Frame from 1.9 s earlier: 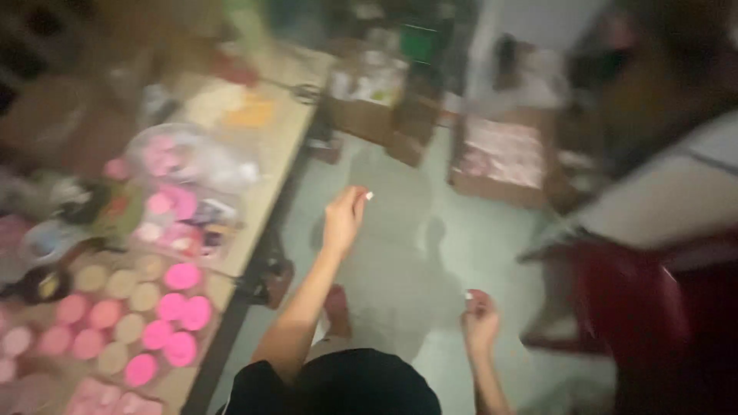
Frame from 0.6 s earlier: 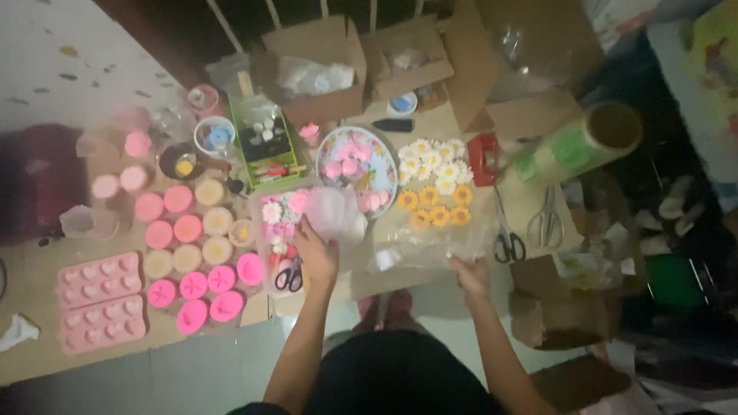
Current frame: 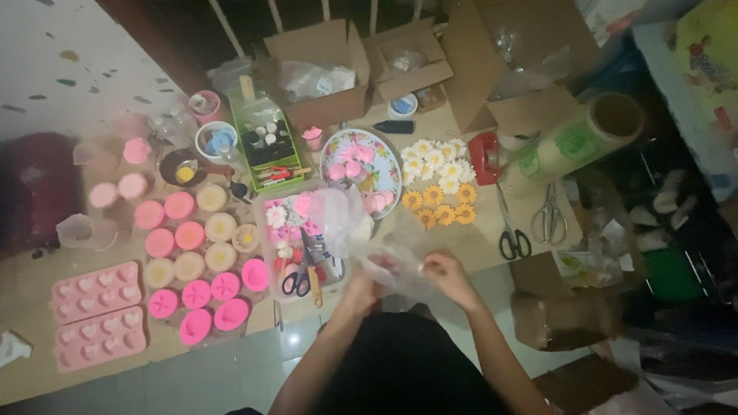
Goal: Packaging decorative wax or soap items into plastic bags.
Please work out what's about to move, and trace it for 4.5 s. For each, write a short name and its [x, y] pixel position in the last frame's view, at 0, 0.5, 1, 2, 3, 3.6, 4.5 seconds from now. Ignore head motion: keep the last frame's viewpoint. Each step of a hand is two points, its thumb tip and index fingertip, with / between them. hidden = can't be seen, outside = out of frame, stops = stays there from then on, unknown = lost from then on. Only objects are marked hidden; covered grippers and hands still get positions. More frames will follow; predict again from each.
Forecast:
clear plastic bag with small white wax pieces: [398, 265] [392, 288] [393, 263] [386, 258] [393, 251] [397, 258] [395, 263]
knife with wooden handle: [311, 270] [311, 270] [311, 270] [311, 270] [373, 266] [432, 274] hidden
left hand: [385, 266]/[394, 266] [392, 278]/[392, 247] [381, 272]/[386, 261] [373, 271]/[371, 247] [380, 268]/[377, 245] [386, 267]/[379, 252] [391, 268]/[383, 249]
right hand: [428, 273]/[424, 263] [416, 269]/[412, 248] [430, 261]/[421, 254] [392, 260]/[399, 250] [386, 287]/[392, 270] [439, 287]/[442, 294] [408, 252]/[413, 255]

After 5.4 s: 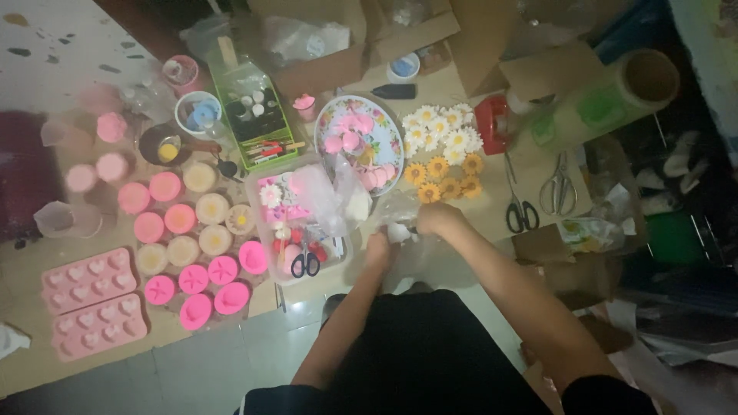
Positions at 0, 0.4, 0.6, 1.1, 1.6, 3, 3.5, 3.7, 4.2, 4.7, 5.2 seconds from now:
knife with wooden handle: [413, 231] [411, 231] hidden hidden hidden [413, 248] stops
right hand: [427, 226]/[429, 225] [422, 232]/[427, 228] [417, 233]/[419, 229] [410, 225]/[412, 227] [408, 239]/[413, 236] [424, 268]/[427, 272] [419, 265]/[421, 267] stops

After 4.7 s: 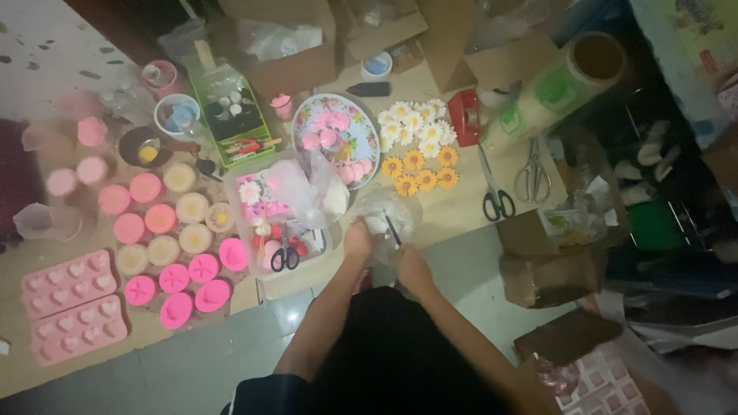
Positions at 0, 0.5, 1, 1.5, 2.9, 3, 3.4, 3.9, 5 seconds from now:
clear plastic bag with small white wax pieces: [386, 221] [382, 221] [379, 221] [386, 215] [386, 217] [386, 216] [387, 219] [388, 217] [377, 210]
left hand: [382, 235]/[363, 223] [379, 233]/[365, 224] [378, 234]/[367, 226] [378, 230]/[368, 204] [367, 231]/[369, 201] [369, 234]/[367, 201] [373, 233]/[362, 201] [377, 232]/[364, 203] [373, 228]/[357, 206]
right hand: [393, 253]/[399, 257] [397, 253]/[402, 257] [393, 249]/[396, 243] [395, 244]/[400, 248] [398, 246]/[405, 252] [398, 250]/[406, 255] [412, 262]/[421, 259] [407, 245]/[408, 245] [395, 240]/[393, 238]

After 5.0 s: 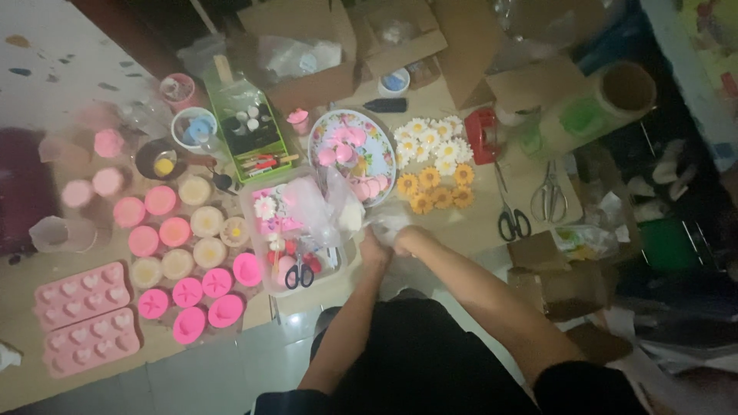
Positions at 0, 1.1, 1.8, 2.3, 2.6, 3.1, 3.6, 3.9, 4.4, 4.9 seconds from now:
clear plastic bag with small white wax pieces: [390, 227] [395, 237] [396, 241] [396, 242] [396, 244] [398, 236] [394, 239] [394, 236] [393, 237] [387, 227]
knife with wooden handle: hidden [408, 242] [399, 234] [410, 237] [417, 239] [427, 242] [407, 249] [408, 246] [409, 253] hidden
right hand: [408, 257]/[406, 255] [428, 253]/[429, 254] [410, 228]/[412, 225] [402, 226]/[406, 226] [403, 232]/[404, 226] [438, 252]/[443, 252] [416, 273]/[420, 268] [414, 269]/[421, 266] [430, 276]/[431, 279] [408, 252]/[410, 248]

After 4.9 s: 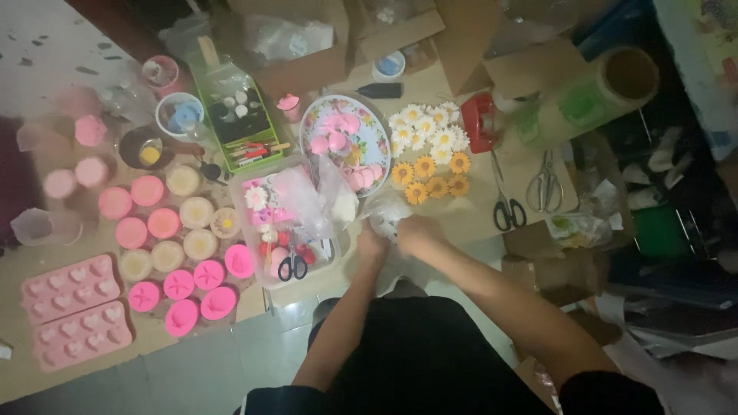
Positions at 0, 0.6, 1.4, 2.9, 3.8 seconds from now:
right hand: [409, 246]/[411, 242] [400, 242]/[402, 242] [434, 271]/[436, 274] [413, 277]/[422, 266] [418, 265]/[420, 264]

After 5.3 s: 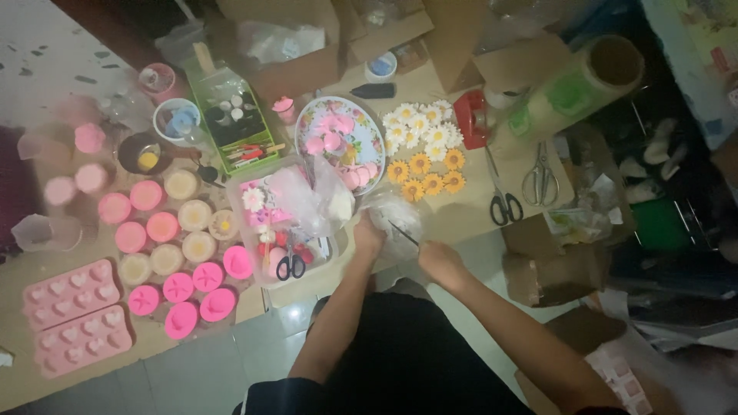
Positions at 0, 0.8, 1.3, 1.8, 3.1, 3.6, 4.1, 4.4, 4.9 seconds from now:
clear plastic bag with small white wax pieces: [394, 224] [388, 221] [390, 220] [390, 221] [381, 210] [392, 224] [391, 221] stops
knife with wooden handle: [407, 236] [393, 220] [397, 230] [398, 239] hidden [403, 231] [403, 237] [408, 237] [408, 233]
right hand: [426, 252]/[427, 257] [407, 237]/[415, 242] [409, 246]/[414, 250] [401, 271]/[408, 258] [388, 227]/[390, 230] [415, 231]/[421, 234] [418, 254]/[426, 255] [422, 259]/[425, 257] [424, 258]/[428, 253]

